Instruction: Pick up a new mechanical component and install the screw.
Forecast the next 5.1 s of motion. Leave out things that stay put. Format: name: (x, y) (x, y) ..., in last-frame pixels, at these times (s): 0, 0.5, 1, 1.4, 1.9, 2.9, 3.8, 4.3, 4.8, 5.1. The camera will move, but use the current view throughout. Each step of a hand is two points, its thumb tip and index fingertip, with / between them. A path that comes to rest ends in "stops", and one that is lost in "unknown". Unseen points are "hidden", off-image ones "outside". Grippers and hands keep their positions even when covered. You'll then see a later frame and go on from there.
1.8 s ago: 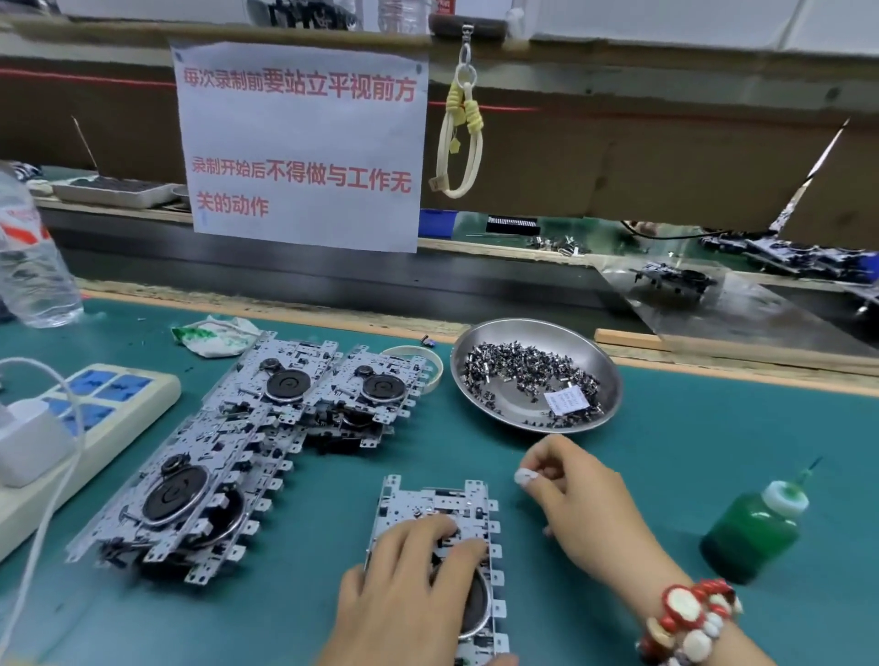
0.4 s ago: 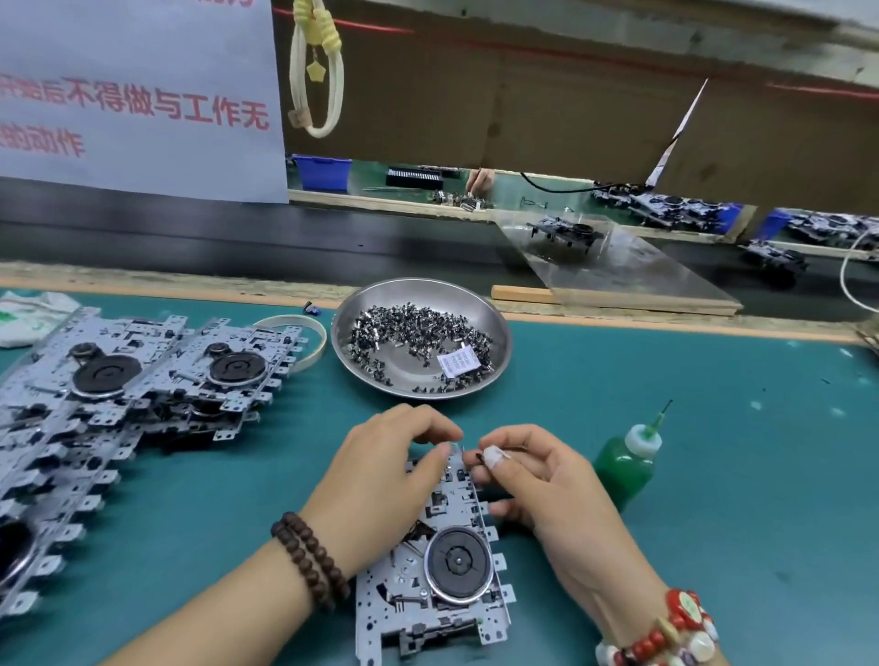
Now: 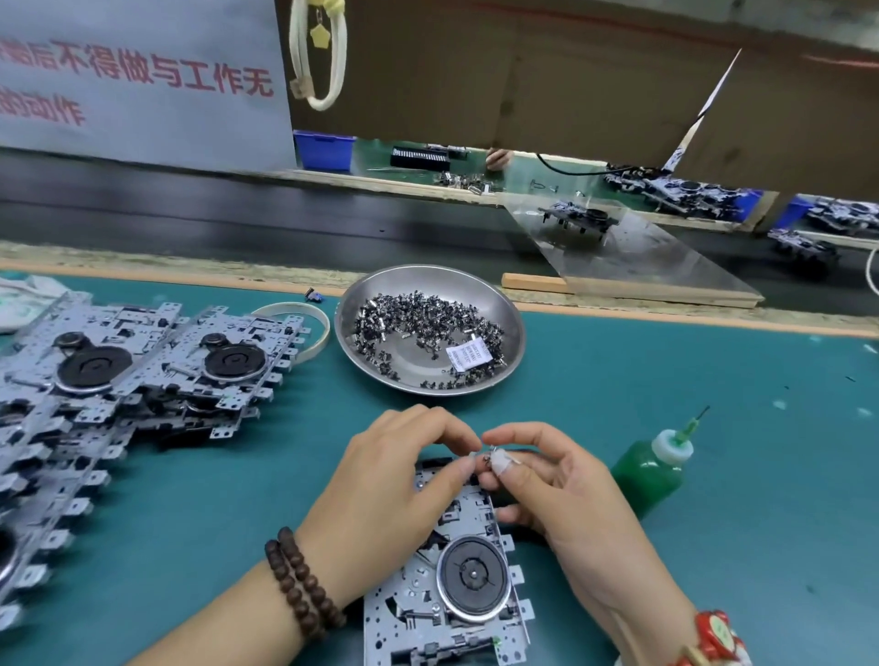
small dark screw: (485, 456) (482, 461) (476, 457) (479, 455) (477, 459) (476, 460) (467, 472) (465, 470) (470, 473) (474, 469)
left hand: (479, 460)/(487, 458) (481, 462)/(484, 462) (478, 463)/(476, 468) (480, 458)/(480, 460) (470, 459)/(477, 458) (473, 460)/(473, 467) (467, 467)/(466, 469) (465, 463)/(464, 475) (465, 464)/(463, 475) (466, 470)/(479, 470)
right hand: (485, 458)/(481, 445) (481, 464)/(484, 464) (475, 458)/(475, 458) (482, 461)/(478, 455) (474, 470)/(478, 460) (480, 457)/(475, 463) (464, 475)/(465, 471) (463, 472)/(467, 479) (468, 478)/(464, 470) (474, 480)/(471, 458)

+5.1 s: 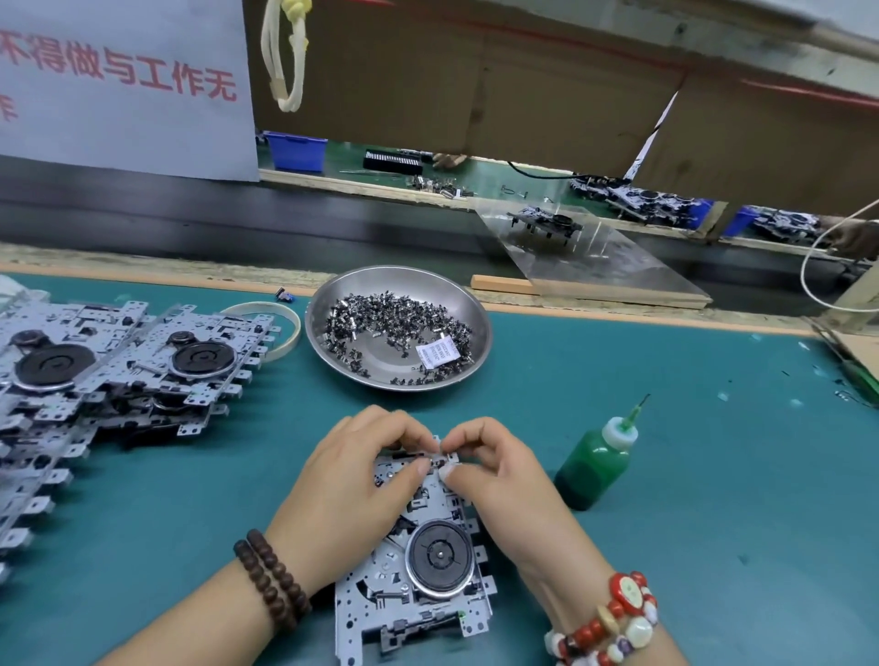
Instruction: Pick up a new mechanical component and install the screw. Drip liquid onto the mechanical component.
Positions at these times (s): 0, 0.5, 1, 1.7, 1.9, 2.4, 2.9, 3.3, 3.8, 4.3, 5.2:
metal cassette mechanism with black flywheel: (415, 552) (416, 555) (410, 543) (415, 543) (433, 542) (437, 531) stops
green squeeze bottle with needle tip: (595, 464) (595, 464) (597, 462) (585, 425) (605, 425) (601, 431) (579, 448) (574, 449) stops
left hand: (432, 460)/(443, 459) (425, 467)/(452, 452) (340, 458)/(344, 465) (362, 485)/(364, 473) (385, 484)/(392, 477) stops
right hand: (441, 470)/(437, 449) (447, 462)/(450, 438) (556, 474)/(587, 419) (579, 439)/(594, 420) (603, 422)/(600, 401) (572, 429)/(568, 410) (559, 448)/(563, 437) (555, 444)/(559, 436) stops

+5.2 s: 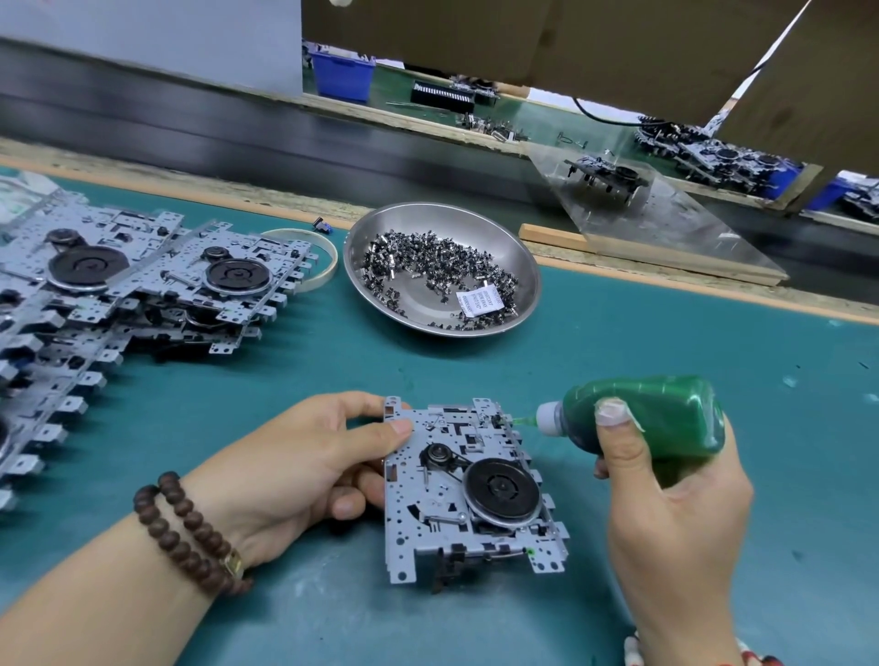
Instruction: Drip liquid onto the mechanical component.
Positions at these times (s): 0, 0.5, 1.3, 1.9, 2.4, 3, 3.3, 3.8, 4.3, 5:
metal cassette mechanism with black flywheel: (470, 489) (470, 489) (469, 488) (471, 485) (474, 481) (474, 481) (475, 481) (468, 484) (447, 427) (689, 278)
green squeeze bottle with needle tip: (640, 416) (648, 415) (642, 413) (598, 432) (571, 438) (574, 441) (583, 441) (596, 433) (566, 418) (549, 435)
left hand: (415, 422)/(423, 420) (417, 421)/(424, 421) (415, 425)/(424, 423) (417, 416)/(419, 394) (419, 417)/(418, 396) (418, 417)/(418, 394) (418, 417)/(416, 392) (414, 422)/(420, 378) (392, 376)/(404, 332) (646, 198)/(661, 189)
right hand: (620, 408)/(621, 403) (609, 397)/(610, 406) (613, 401)/(612, 404) (589, 419)/(562, 411) (562, 428)/(539, 419) (560, 425)/(544, 414) (575, 427)/(551, 429) (650, 398)/(567, 416) (519, 453)/(547, 407) (837, 308)/(823, 288)

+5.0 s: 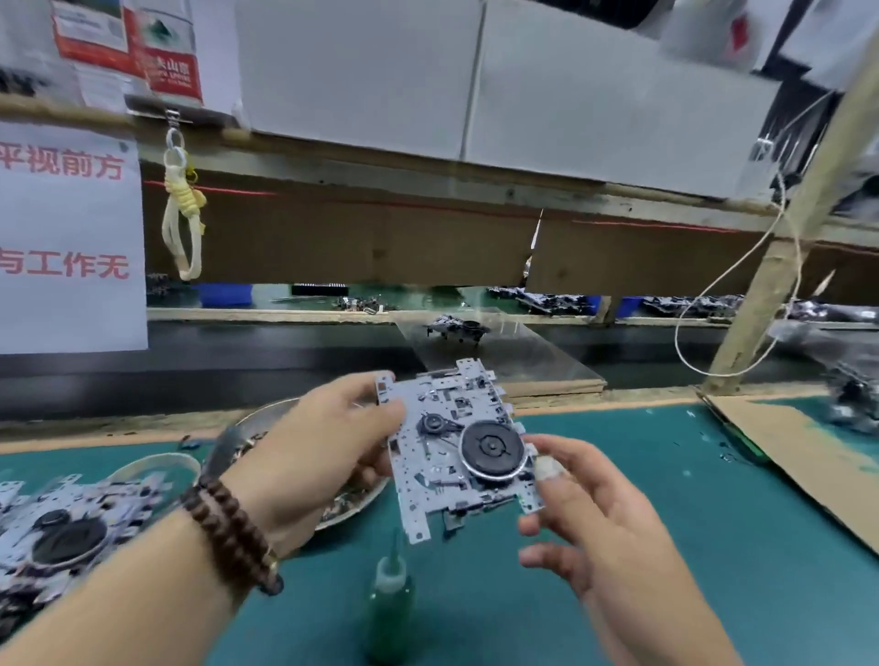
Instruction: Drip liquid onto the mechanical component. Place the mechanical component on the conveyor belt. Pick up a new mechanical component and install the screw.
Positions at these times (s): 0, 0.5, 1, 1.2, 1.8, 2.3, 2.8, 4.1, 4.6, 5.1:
metal cassette mechanism with black flywheel: (459, 446) (487, 398) (477, 346) (470, 350) (431, 372) (431, 372) (431, 372) hidden hidden hidden
metal cassette mechanism with black flywheel: (62, 533) (62, 533) (62, 533) (62, 533) (62, 533) (90, 523) (94, 520) outside stops
left hand: (404, 402)/(418, 391) (468, 379)/(456, 360) (438, 343)/(431, 320) (412, 327)/(426, 318) (162, 415)/(219, 416) outside outside (165, 643)/(191, 572) (168, 647)/(193, 574) (164, 653)/(185, 572)
right hand: (527, 462)/(510, 452) (514, 403)/(514, 404) (461, 362)/(471, 347) (406, 346)/(387, 325) (48, 416)/(18, 405) (84, 524)/(107, 466) (47, 568)/(98, 506) unknown

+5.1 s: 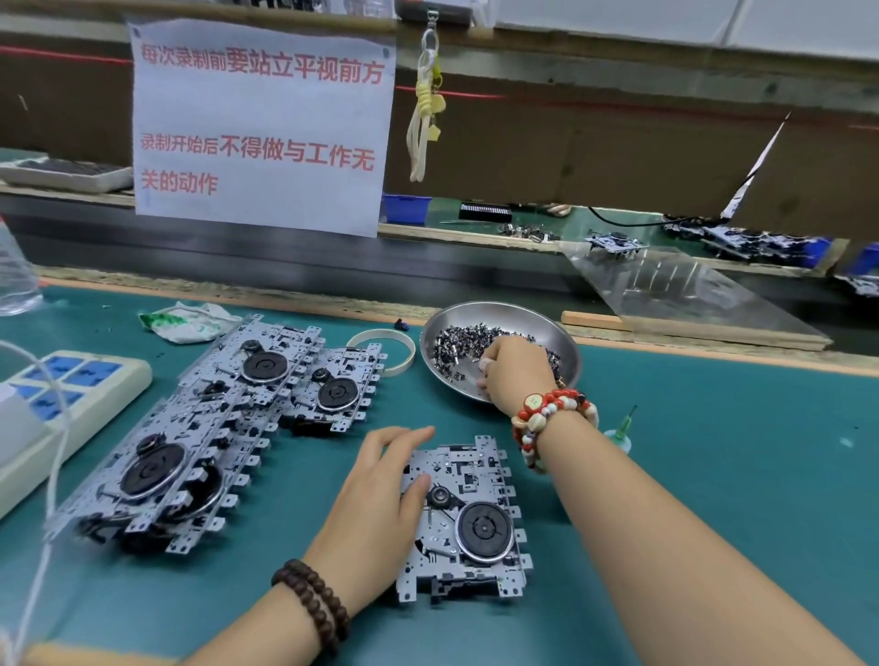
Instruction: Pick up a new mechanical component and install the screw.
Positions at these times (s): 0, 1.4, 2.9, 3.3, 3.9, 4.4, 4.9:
metal cassette mechanism with black flywheel: (461, 519) (441, 531) (458, 536) stops
small dark screw: hidden (457, 455) (477, 457) stops
left hand: (427, 456)/(437, 405) (396, 447)/(447, 417) (477, 447)/(475, 459) (474, 447)/(474, 460) (475, 448)/(477, 461) (476, 454)/(475, 465) (476, 456)/(478, 465)
right hand: (486, 359)/(474, 356) (459, 464)/(452, 464) (475, 461)/(472, 460) (477, 461)/(474, 462) (479, 458)/(475, 461) (483, 469)/(475, 457) (484, 469)/(473, 456)

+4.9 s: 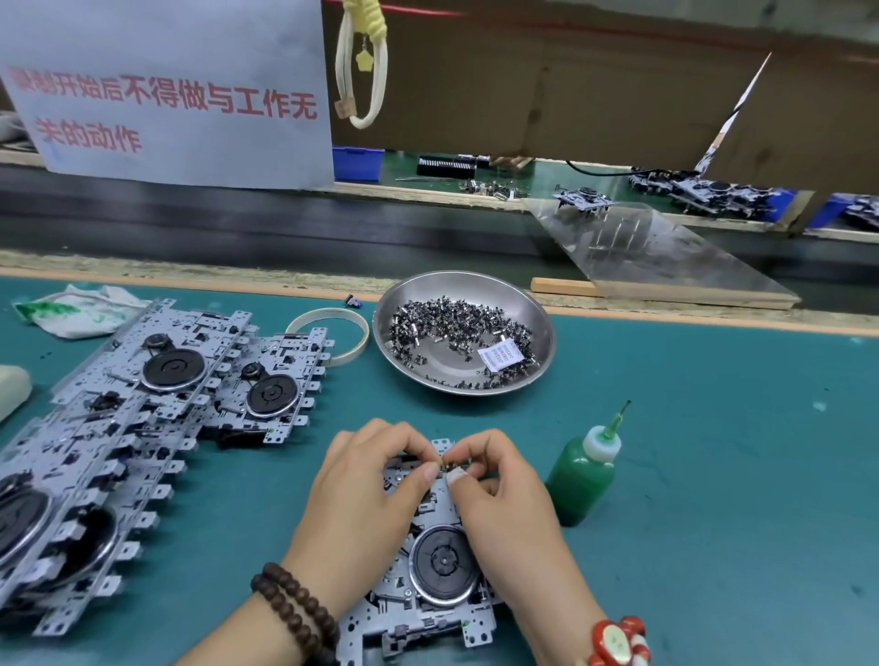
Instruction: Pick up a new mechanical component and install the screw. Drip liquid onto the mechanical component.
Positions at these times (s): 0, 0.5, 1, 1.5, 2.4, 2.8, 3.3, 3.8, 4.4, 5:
metal cassette mechanism with black flywheel: (419, 552) (423, 555) (425, 558) (416, 551) (482, 530) stops
green squeeze bottle with needle tip: (581, 475) (581, 475) (581, 475) (581, 475) (660, 403) (628, 426) stops
left hand: (441, 460)/(444, 475) (432, 481)/(464, 483) (437, 493)/(449, 490) (352, 470)/(358, 432) (431, 499)/(441, 477) (433, 509)/(445, 476) (432, 501)/(444, 470) (430, 512)/(447, 478) stops
right hand: (451, 472)/(438, 460) (452, 467)/(454, 448) (448, 466)/(455, 451) (582, 508)/(670, 470) (668, 403)/(654, 378) (620, 414)/(617, 404) (609, 410)/(612, 420) (605, 410)/(608, 420) (612, 406)/(616, 416) (616, 409)/(613, 417)

